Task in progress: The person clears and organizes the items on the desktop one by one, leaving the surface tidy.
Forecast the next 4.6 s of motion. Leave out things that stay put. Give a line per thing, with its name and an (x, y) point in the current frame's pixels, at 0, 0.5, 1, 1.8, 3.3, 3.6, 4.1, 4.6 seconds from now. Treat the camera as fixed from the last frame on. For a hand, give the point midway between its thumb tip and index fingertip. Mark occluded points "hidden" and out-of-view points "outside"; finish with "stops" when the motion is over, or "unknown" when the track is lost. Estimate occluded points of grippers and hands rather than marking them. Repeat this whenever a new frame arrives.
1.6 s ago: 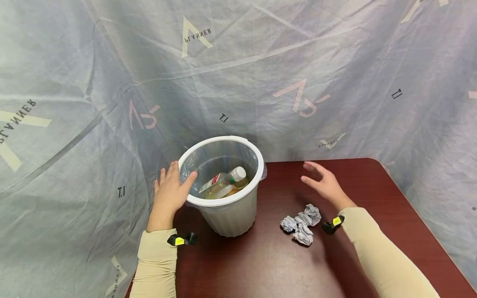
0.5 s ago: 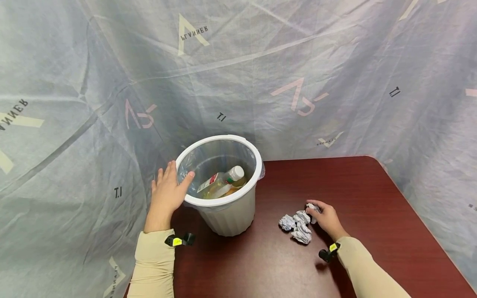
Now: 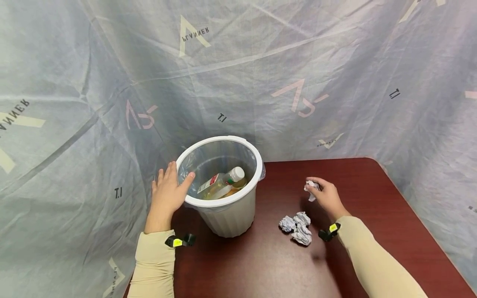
crumpled paper ball: (312, 190) (297, 161) (276, 143) (245, 148) (245, 182) stops
right hand: (307, 183) (292, 155) (269, 136) (238, 141) (295, 186) (298, 200) (296, 213) (299, 210)

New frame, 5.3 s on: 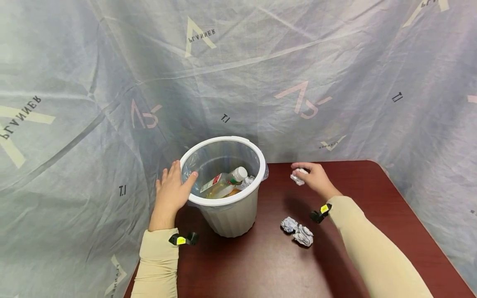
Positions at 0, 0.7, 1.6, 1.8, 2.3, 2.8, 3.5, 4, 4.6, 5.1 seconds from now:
crumpled paper ball: (299, 176) (260, 146) hidden hidden hidden hidden hidden hidden hidden hidden
crumpled paper ball: (303, 237) (303, 237) (303, 237) (303, 237) (303, 237) (303, 237) (307, 220) (306, 189) (298, 160) (279, 141)
right hand: (293, 170) (253, 140) (257, 148) (273, 156) (296, 197) (301, 223) (306, 221) (305, 192) (297, 162) (278, 144)

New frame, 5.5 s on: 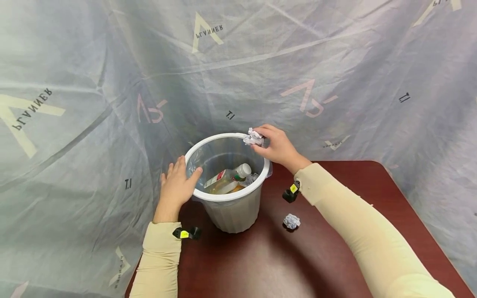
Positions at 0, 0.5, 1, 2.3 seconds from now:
crumpled paper ball: (253, 137) (252, 167) stops
crumpled paper ball: (291, 221) (291, 221) (291, 221) (299, 202)
right hand: (253, 139) (262, 134) (285, 168) (293, 204)

